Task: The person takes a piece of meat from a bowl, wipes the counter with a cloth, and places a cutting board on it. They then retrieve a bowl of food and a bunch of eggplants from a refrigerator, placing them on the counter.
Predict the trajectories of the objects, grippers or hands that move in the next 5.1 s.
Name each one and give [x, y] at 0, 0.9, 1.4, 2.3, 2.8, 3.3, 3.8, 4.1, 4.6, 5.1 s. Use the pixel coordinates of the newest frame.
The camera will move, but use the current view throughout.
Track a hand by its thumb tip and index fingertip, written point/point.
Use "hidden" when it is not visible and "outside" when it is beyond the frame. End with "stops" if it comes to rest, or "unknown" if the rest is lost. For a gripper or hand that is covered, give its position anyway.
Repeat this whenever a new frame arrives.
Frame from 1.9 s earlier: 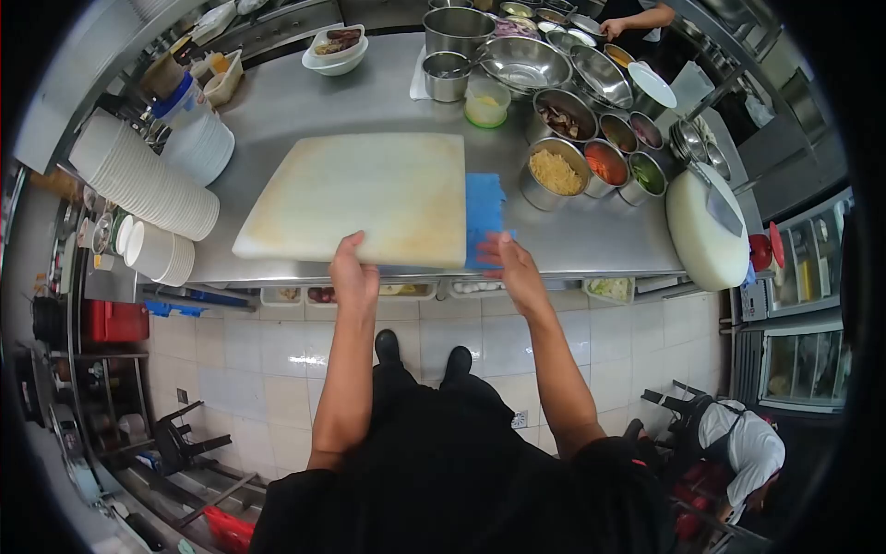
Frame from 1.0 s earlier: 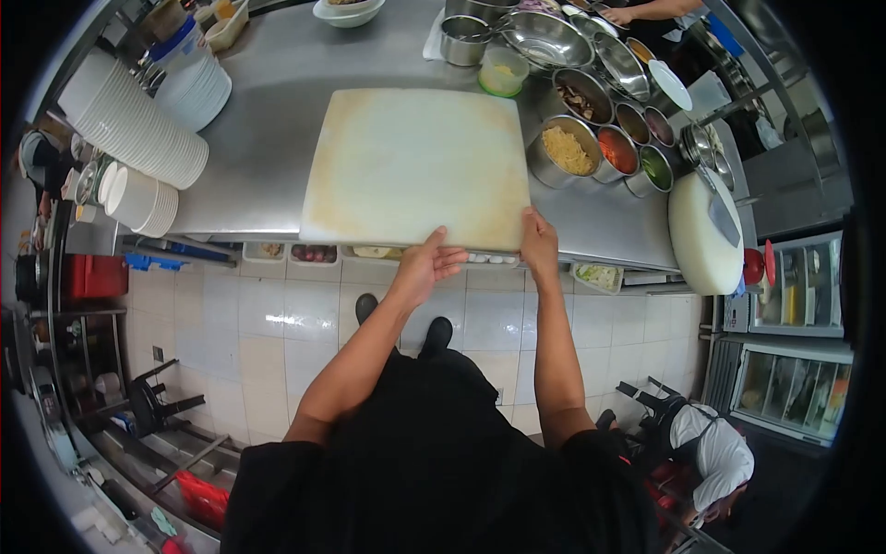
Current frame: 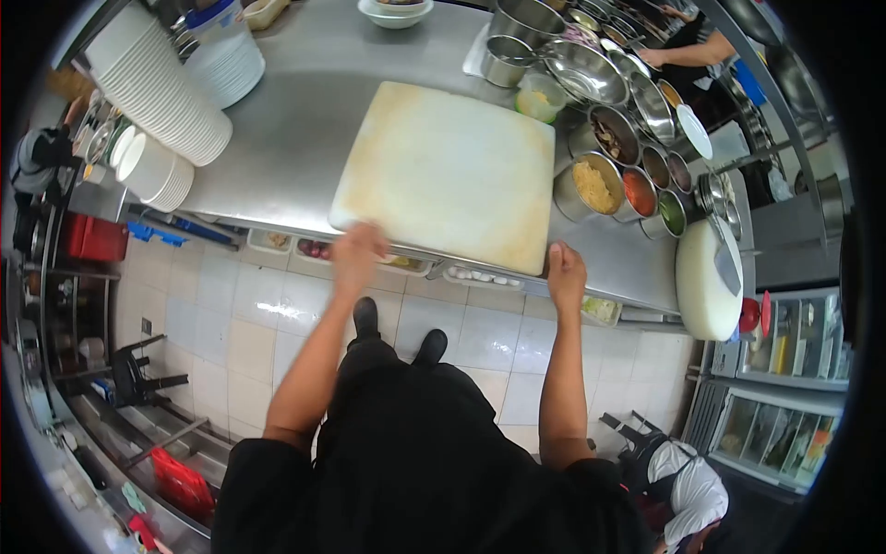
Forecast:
left hand: [371, 226]/[381, 233] [353, 244]/[349, 199] [348, 240]/[347, 206] [348, 245]/[340, 211] unknown
right hand: [555, 246]/[559, 242] [524, 277]/[541, 248] [547, 274]/[555, 257] [542, 276]/[547, 264] [769, 474]/[803, 380] unknown

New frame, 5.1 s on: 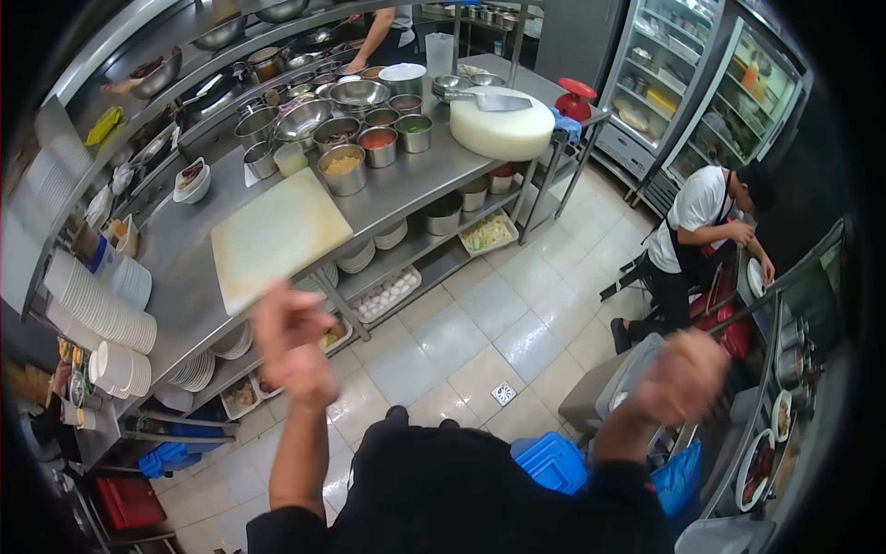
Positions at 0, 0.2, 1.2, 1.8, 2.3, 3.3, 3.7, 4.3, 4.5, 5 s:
glass refrigerator door: [731, 108] [731, 108] [731, 108] [731, 108] [731, 108] [731, 108] [719, 144] [731, 144] [737, 142] [734, 132]
left hand: [314, 356]/[274, 282] [376, 394]/[359, 362] [469, 283]/[450, 293] [592, 215]/[586, 207] [640, 172]/[642, 174] [723, 183]/[722, 184] [748, 194]/[748, 196] [739, 193]/[744, 191] [740, 196]/[742, 197] [721, 183]/[723, 185]
right hand: [681, 359]/[675, 348] [515, 392]/[526, 381] [559, 297]/[544, 320] [631, 219]/[633, 222] [663, 161]/[664, 165] [694, 176]/[692, 180] [696, 188]/[694, 193] [707, 175]/[704, 181] [709, 169]/[707, 175] [702, 176]/[700, 183]

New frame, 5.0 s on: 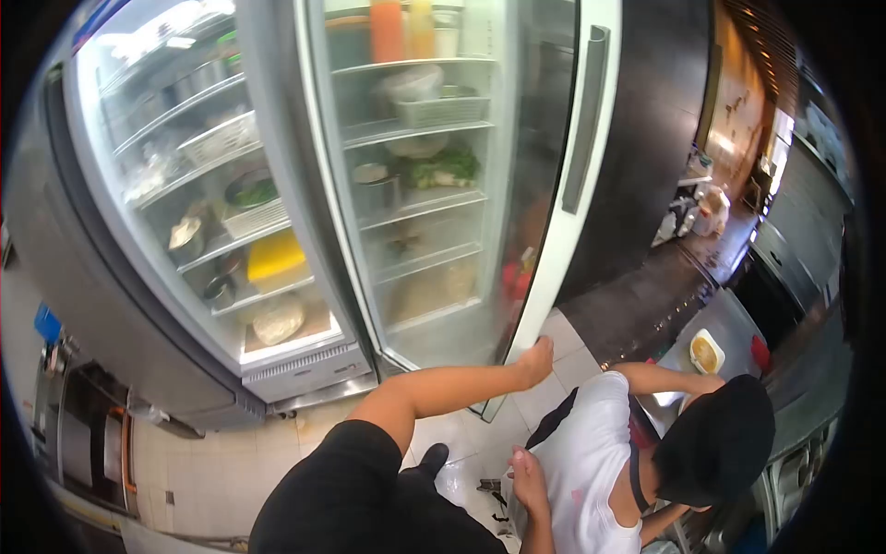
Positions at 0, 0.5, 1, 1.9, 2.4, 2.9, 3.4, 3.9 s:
glass refrigerator door: [450, 194] [314, 231] [238, 266] [225, 270] [219, 260] [214, 249] [224, 258] [251, 300]
small steel bowl of tofu: [370, 173] [370, 173] [370, 173] [370, 173] [368, 172] [368, 175] [381, 163] [471, 202]
left hand: [536, 367]/[538, 357] [464, 461]/[454, 450] [390, 459]/[370, 455] [344, 446]/[333, 453] [341, 423]/[343, 436] [353, 404]/[348, 415] [360, 403]/[355, 412] [370, 391]/[363, 398]
right hand: [517, 458]/[516, 452] [512, 457]/[507, 449] [605, 457]/[475, 465] [367, 222]/[345, 229] [388, 161]/[394, 164] [389, 159]/[392, 157] [400, 150]/[395, 155] [494, 201]/[489, 204]

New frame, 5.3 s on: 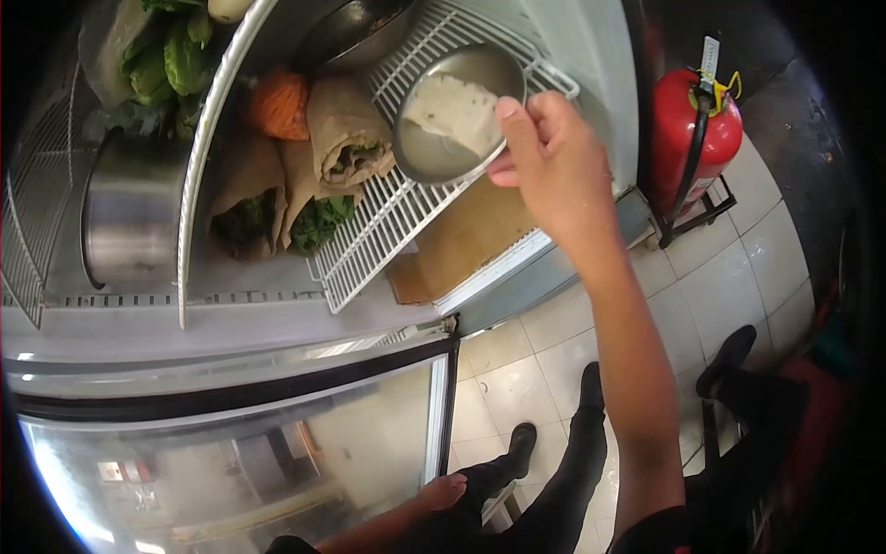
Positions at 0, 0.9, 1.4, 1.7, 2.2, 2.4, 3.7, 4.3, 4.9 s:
small steel bowl of tofu: [458, 114] [438, 104] stops
steel pot of cut eggplant: [136, 211] [136, 211] [136, 211] [136, 211] [136, 211] [136, 211] [43, 287] [163, 443] [256, 486]
left hand: [464, 484]/[459, 487] [468, 513]/[462, 497] [476, 509]/[462, 499] [472, 511]/[461, 498] [473, 504]/[469, 503] [466, 510]/[471, 494] [411, 522]/[415, 509] unknown
right hand: [510, 108]/[515, 134] [596, 405]/[596, 401] [607, 408]/[609, 403] [608, 422]/[607, 417] [616, 402]/[615, 403] [619, 407]/[630, 394] unknown

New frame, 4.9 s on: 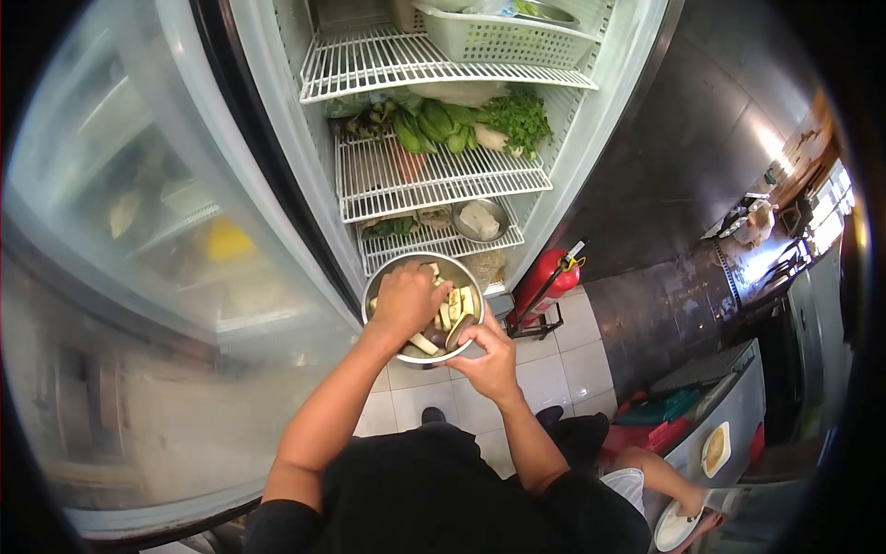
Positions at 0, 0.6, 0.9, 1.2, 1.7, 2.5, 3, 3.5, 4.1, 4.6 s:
glass refrigerator door: [159, 298] [159, 298] [159, 298] [159, 298] [169, 298] [163, 274] [84, 314] [136, 313] [126, 330] [133, 312]
steel pot of cut eggplant: [424, 307] [425, 312] [439, 288] [447, 273] [440, 208] [394, 155] hidden hidden [382, 169] [382, 169]
left hand: [450, 290]/[431, 282] [428, 350]/[435, 320] [402, 292]/[403, 267] [333, 323]/[319, 298] [299, 448]/[305, 449] [280, 456]/[294, 458] [274, 508]/[264, 503] outside outside outside
right hand: [443, 358]/[466, 344] [445, 361]/[465, 346] [450, 335]/[472, 323] [462, 324]/[485, 314] [463, 253]/[486, 240] [407, 170]/[426, 145] [345, 487]/[338, 480] [323, 509]/[323, 493] [322, 524]/[319, 508] [305, 493]/[303, 483]

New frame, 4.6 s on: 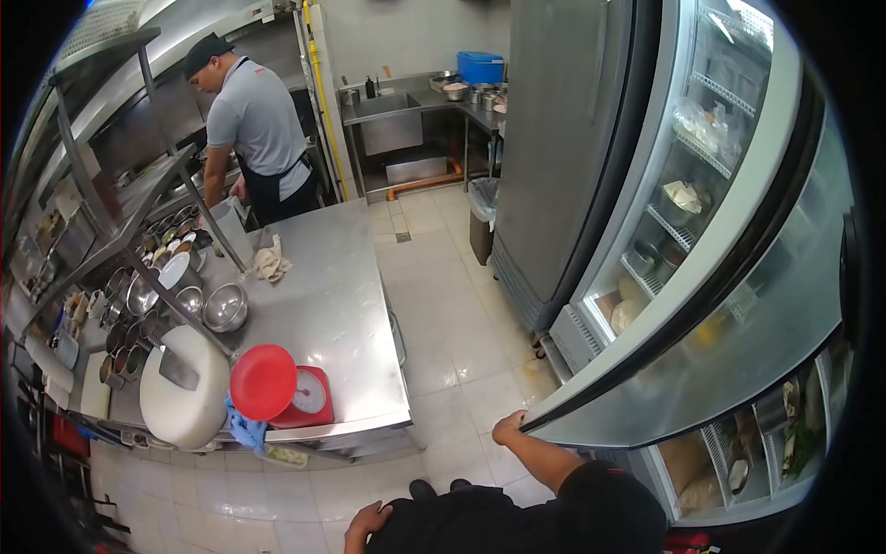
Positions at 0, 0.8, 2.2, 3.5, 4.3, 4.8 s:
glass refrigerator door: [741, 305] [665, 435] [752, 468] [752, 468] [752, 468] hidden
left hand: [393, 508]/[380, 503] [299, 521]/[294, 518] [157, 441]/[163, 445] unknown
right hand: [503, 434]/[508, 429] [514, 473]/[518, 466] [80, 373]/[74, 365] unknown

